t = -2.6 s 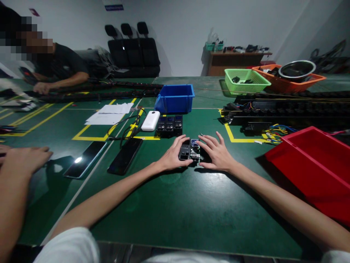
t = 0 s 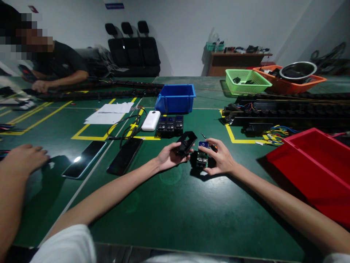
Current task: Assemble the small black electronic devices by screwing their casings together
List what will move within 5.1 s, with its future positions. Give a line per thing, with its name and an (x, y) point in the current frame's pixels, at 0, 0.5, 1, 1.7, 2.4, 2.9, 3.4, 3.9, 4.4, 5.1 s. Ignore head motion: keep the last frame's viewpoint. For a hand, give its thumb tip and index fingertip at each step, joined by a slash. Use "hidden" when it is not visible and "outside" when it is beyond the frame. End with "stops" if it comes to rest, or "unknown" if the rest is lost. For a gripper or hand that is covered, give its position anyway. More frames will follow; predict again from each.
black plastic device casing: (185, 144) (188, 146) (188, 151) (186, 149) (188, 150) stops
left hand: (181, 144)/(190, 142) (182, 144)/(191, 146) (185, 146)/(194, 148) (184, 144)/(191, 147) (185, 146)/(194, 146) (185, 146)/(194, 147) (185, 145)/(192, 148) (186, 147)/(193, 146) (187, 147)/(192, 148) (190, 150)/(194, 147)

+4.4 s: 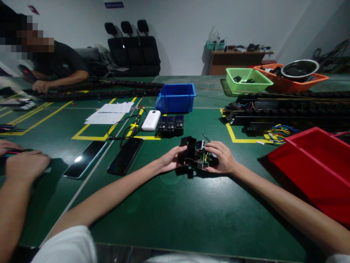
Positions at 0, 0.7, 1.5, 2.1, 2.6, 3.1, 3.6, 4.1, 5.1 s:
right hand: (204, 168)/(204, 149) (204, 168)/(204, 150) (204, 163)/(198, 149) stops

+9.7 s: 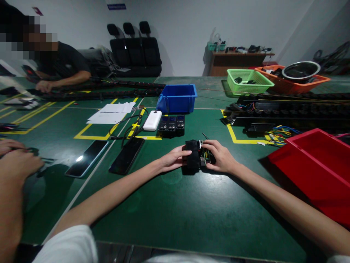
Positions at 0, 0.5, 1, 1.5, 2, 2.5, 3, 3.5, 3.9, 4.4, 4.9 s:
green circuit board with display: (202, 155) (203, 156) (202, 156) (203, 157) (203, 158) (203, 159) (203, 159) (203, 160) (200, 157) (195, 155) (190, 155)
right hand: (205, 163)/(201, 147) (205, 164)/(199, 145) (205, 163)/(200, 147) (205, 164)/(201, 151) (205, 167)/(201, 149) (205, 169)/(204, 146) (204, 170)/(203, 151) (204, 171)/(203, 149) (204, 168)/(203, 147) (205, 166)/(198, 153) (204, 164)/(197, 152)

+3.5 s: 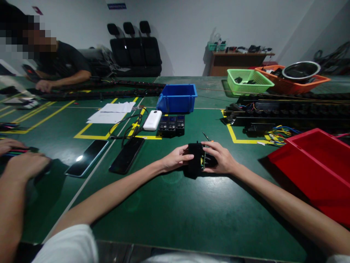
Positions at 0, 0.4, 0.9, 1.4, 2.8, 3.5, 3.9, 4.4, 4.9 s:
green circuit board with display: (203, 159) (200, 157) (195, 155) (190, 155) (191, 157) (194, 160) (196, 162) (196, 165) (200, 158)
left hand: (195, 157)/(199, 148) (193, 153)/(198, 147) (191, 151)/(195, 149) (192, 153)/(196, 147) (195, 158)/(197, 151) (197, 165)/(201, 153) (197, 167)/(202, 154) (197, 169)/(202, 156) (197, 166)/(198, 151)
right hand: (204, 171)/(203, 149) (204, 167)/(203, 146) (205, 166)/(198, 153) (204, 164)/(197, 152) (203, 162)/(198, 149) (205, 162)/(199, 149) (204, 167)/(200, 149) (204, 164)/(198, 150) (208, 159)/(204, 146)

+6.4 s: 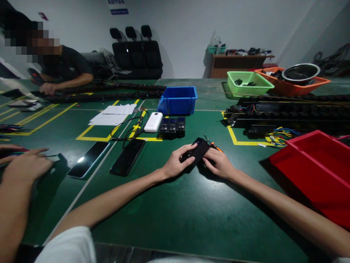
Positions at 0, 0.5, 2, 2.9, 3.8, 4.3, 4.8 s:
green circuit board with display: hidden (196, 145) (199, 152) (198, 152) (198, 151) (198, 154) (200, 148)
left hand: (194, 159)/(197, 145) (195, 157)/(191, 140) (196, 161)/(195, 151) (196, 160)/(194, 152) (198, 165)/(195, 154) (198, 165)/(195, 151) (197, 171)/(195, 146)
right hand: (205, 161)/(199, 158) (204, 160)/(198, 156) (202, 157)/(201, 152) (203, 156)/(201, 149) (203, 158)/(202, 148) (201, 164)/(199, 154) (204, 160)/(203, 150)

